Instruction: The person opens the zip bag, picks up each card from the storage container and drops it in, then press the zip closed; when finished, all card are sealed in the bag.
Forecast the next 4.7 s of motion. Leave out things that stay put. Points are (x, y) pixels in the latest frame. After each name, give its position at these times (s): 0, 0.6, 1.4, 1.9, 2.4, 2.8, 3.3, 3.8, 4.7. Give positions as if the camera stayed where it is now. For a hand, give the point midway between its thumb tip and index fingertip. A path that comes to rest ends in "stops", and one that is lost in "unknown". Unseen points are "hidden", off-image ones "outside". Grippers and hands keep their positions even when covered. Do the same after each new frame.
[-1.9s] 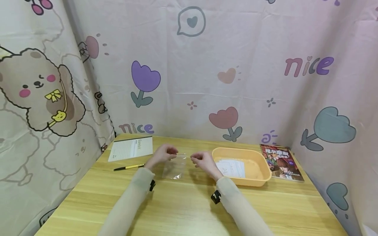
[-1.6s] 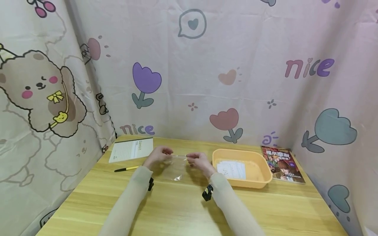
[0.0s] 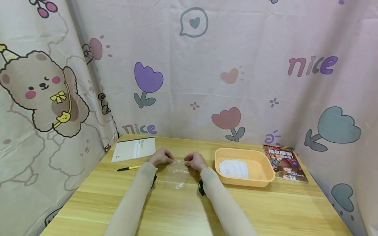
clear plastic zip bag: (177, 174) (179, 174) (182, 170) (186, 170) (199, 163) (202, 161) (205, 156) stops
left hand: (168, 162) (169, 162) (179, 153) (190, 155) (193, 150) (196, 153) (197, 155) (197, 155) (201, 157)
right hand: (180, 163) (182, 163) (189, 159) (192, 164) (195, 160) (196, 161) (196, 162) (196, 159) (198, 159)

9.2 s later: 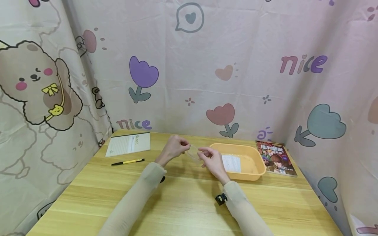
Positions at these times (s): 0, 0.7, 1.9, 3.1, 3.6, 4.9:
white card with small drawing: (232, 164) (232, 164) (232, 164) (227, 164) (224, 164) (222, 162)
right hand: (194, 153) (196, 153) (218, 152) (219, 163) stops

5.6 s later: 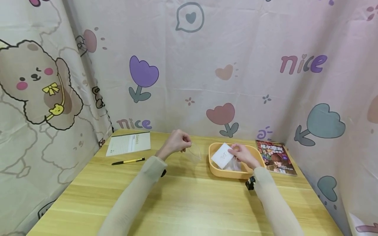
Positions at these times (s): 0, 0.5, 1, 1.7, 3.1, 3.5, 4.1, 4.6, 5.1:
white card with small drawing: (223, 156) (224, 148) (214, 142) (207, 143) (198, 150) (197, 152) (194, 154) stops
right hand: (227, 152) (229, 145) (221, 139) (213, 142) (202, 149) (200, 151) (197, 153) stops

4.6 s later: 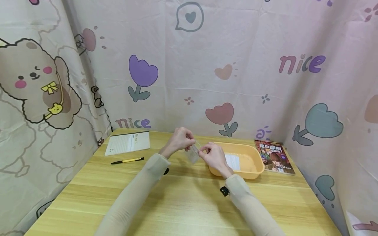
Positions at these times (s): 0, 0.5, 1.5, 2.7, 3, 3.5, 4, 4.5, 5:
white card with small drawing: (233, 162) (233, 162) (233, 162) (233, 162) (227, 162) (226, 161) stops
right hand: (196, 154) (193, 153) (203, 151) (223, 159) (222, 161) (222, 162) (219, 160) stops

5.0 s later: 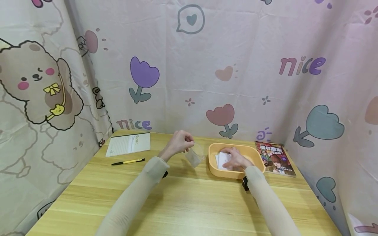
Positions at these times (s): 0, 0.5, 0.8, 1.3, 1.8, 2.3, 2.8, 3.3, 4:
white card with small drawing: (225, 161) (226, 160) (225, 157) (223, 149) (214, 143) (210, 142) (209, 145) (207, 144) (206, 148)
right hand: (219, 161) (221, 154) (224, 151) (225, 146) (219, 141) (214, 142) (212, 144) (211, 144) (208, 148)

